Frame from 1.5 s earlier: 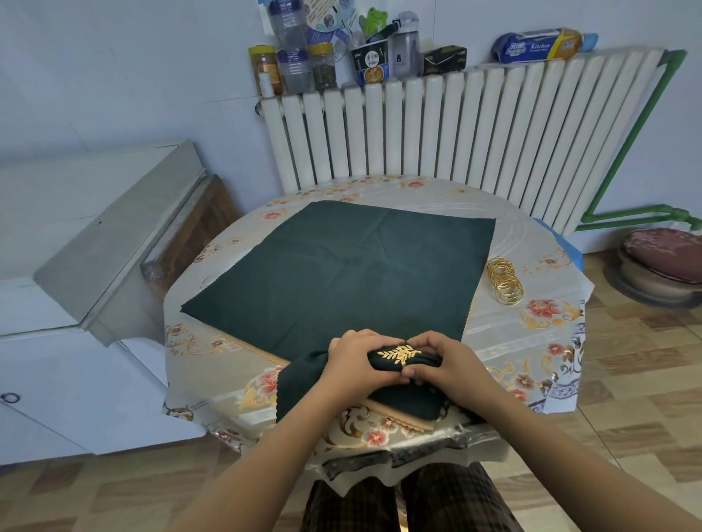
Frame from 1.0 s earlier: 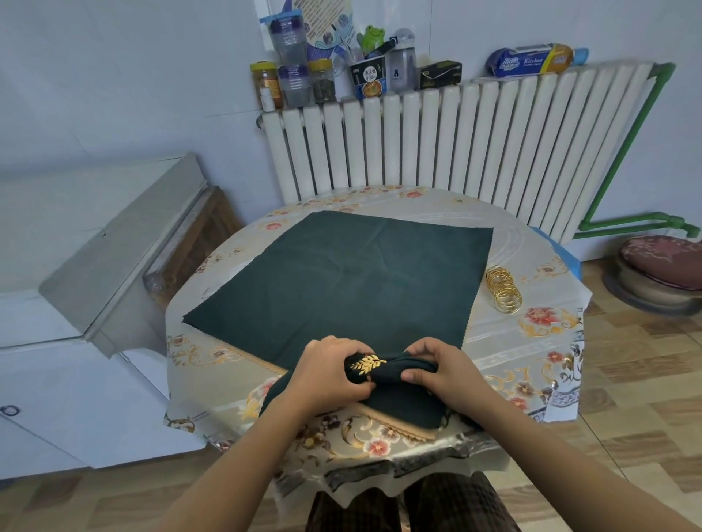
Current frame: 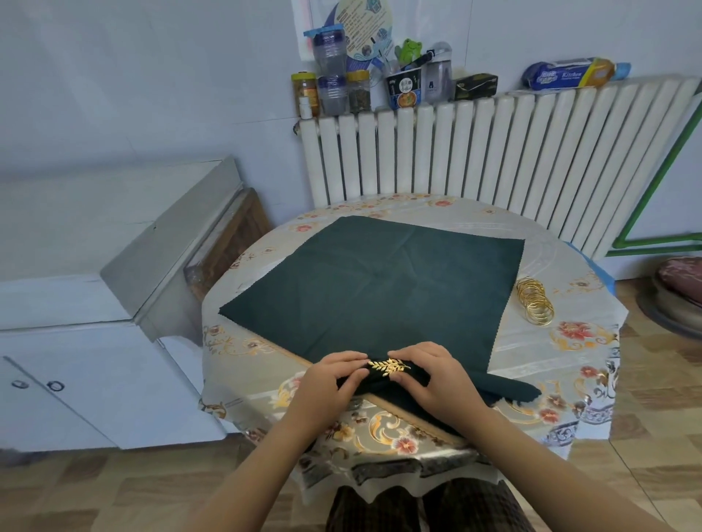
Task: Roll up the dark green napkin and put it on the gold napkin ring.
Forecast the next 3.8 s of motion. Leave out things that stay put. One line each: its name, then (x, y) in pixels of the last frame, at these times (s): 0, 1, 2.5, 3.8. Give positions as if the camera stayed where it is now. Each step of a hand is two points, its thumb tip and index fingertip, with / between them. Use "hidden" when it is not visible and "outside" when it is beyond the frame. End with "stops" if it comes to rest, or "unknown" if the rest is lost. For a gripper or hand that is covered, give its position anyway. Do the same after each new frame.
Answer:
dark green napkin: (382, 377) (387, 380) (397, 386) (357, 208)
gold leaf napkin ring: (387, 366) (389, 365) (396, 371) (357, 204)
left hand: (364, 369)/(370, 358) (374, 372)/(373, 379) (371, 355)/(359, 335) (342, 203)/(330, 190)
right hand: (391, 373)/(388, 355) (389, 368)/(388, 356) (416, 352)/(425, 364) (374, 201)/(375, 192)

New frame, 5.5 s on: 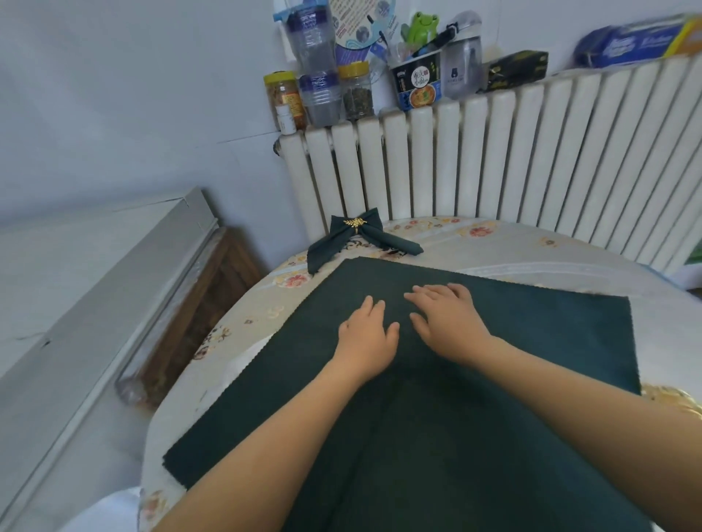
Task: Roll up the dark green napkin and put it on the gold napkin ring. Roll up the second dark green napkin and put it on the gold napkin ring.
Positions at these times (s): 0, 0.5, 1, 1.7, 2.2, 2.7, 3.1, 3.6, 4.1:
dark green napkin: (411, 384) (411, 384) (411, 384) (409, 377) (409, 386) (410, 380) (411, 393) (412, 448) (411, 435)
left hand: (393, 317)/(377, 293) (433, 501)/(410, 447) outside outside outside outside outside outside (347, 388)/(347, 398)
right hand: (408, 306)/(401, 284) (455, 492)/(439, 440) outside outside outside outside outside outside (452, 383)/(454, 390)

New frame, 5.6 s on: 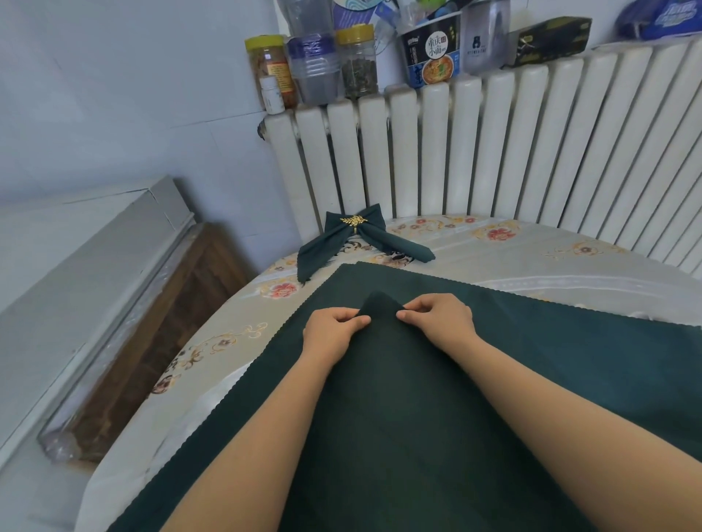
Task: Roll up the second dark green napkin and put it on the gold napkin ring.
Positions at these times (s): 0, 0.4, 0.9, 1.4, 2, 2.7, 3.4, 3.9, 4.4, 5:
dark green napkin: (400, 439) (395, 441) (396, 451) (395, 447) (398, 462) (410, 485) (416, 491) (423, 521) (425, 525) outside
left hand: (370, 317)/(372, 313) (366, 315)/(366, 311) (364, 340)/(376, 341) (381, 339)/(378, 330) (381, 371)/(375, 376) (361, 412)/(375, 400) (390, 429)/(374, 400) (387, 491)/(383, 484) (385, 487)/(373, 475) outside
right hand: (398, 307)/(400, 310) (393, 305)/(400, 308) (407, 329)/(397, 336) (389, 333)/(393, 322) (398, 358)/(407, 357) (422, 406)/(427, 393) (427, 410)/(429, 388) (444, 477)/(453, 463) (463, 473)/(468, 459) outside

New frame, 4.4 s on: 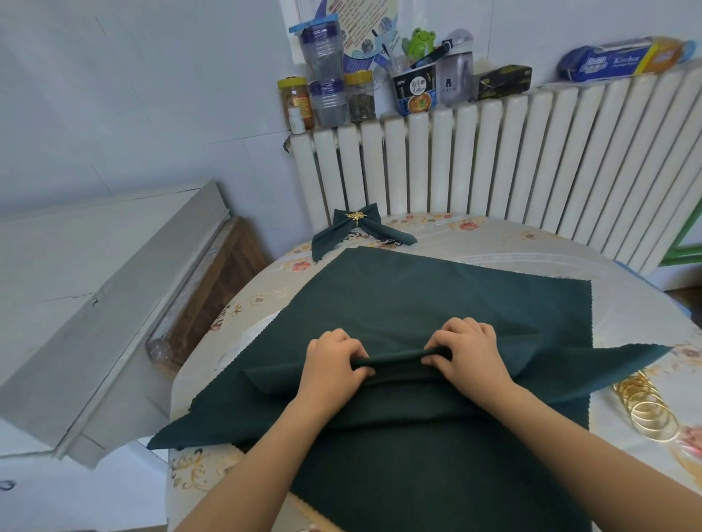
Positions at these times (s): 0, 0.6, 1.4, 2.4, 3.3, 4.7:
dark green napkin: (397, 386) (405, 408) (431, 475) (398, 505) outside outside
left hand: (373, 366)/(365, 359) (369, 422)/(368, 414) (381, 486)/(382, 490) (385, 515)/(364, 459) outside outside/(427, 492)
right hand: (422, 357)/(425, 350) (459, 437)/(451, 415) (519, 493)/(495, 479) (406, 521)/(398, 486) (393, 519)/(403, 518) outside

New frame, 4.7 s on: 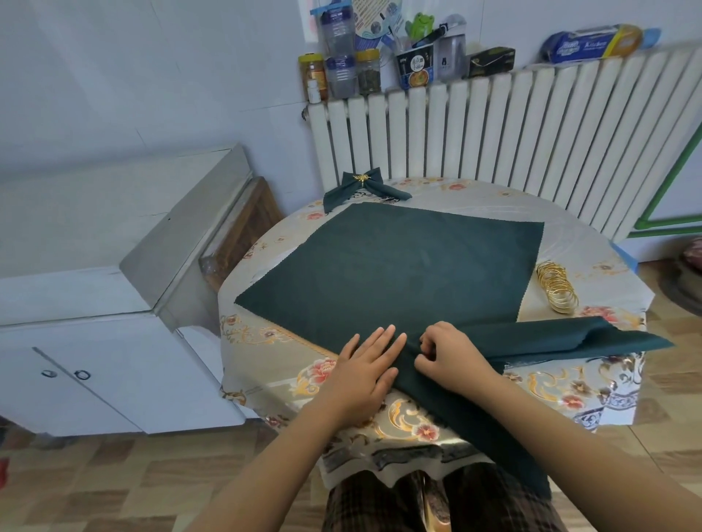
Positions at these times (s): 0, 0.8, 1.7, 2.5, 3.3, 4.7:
dark green napkin: (422, 362) (445, 358) (450, 368) (439, 374) (416, 367) (420, 357)
left hand: (395, 363)/(403, 329) (410, 358)/(405, 335) (424, 328)/(413, 347) (422, 322)/(415, 359) (408, 347)/(404, 339) (427, 350)/(420, 310)
right hand: (416, 355)/(428, 355) (442, 336)/(468, 332) (441, 328)/(435, 332) (440, 333)/(426, 337) (419, 389)/(418, 332) (430, 356)/(417, 342)

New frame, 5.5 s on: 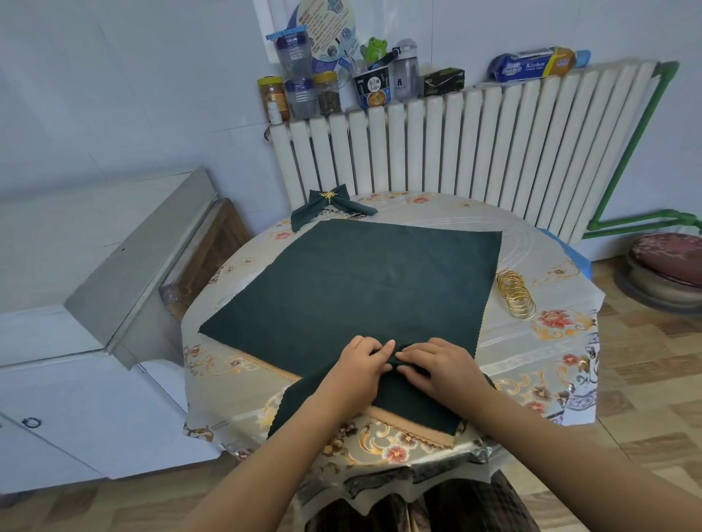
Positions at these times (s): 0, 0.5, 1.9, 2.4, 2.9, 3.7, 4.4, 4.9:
dark green napkin: (392, 367) (398, 365) (418, 307) (392, 302) (395, 318) (406, 328) (406, 347) (417, 358)
gold leaf napkin ring: hidden hidden (535, 303) (509, 321) (483, 321) (441, 331) (428, 339) (432, 354)
left hand: (386, 362)/(389, 340) (389, 372)/(399, 352) (404, 316)/(409, 302) (375, 313)/(377, 295) (370, 329)/(380, 307) (387, 336)/(392, 319) (398, 351)/(401, 320) (421, 358)/(419, 329)
right hand: (401, 366)/(398, 360) (405, 365)/(402, 357) (521, 304)/(533, 292) (496, 335)/(502, 319) (475, 343)/(467, 309) (434, 341)/(423, 309) (423, 358)/(416, 333) (429, 371)/(423, 335)

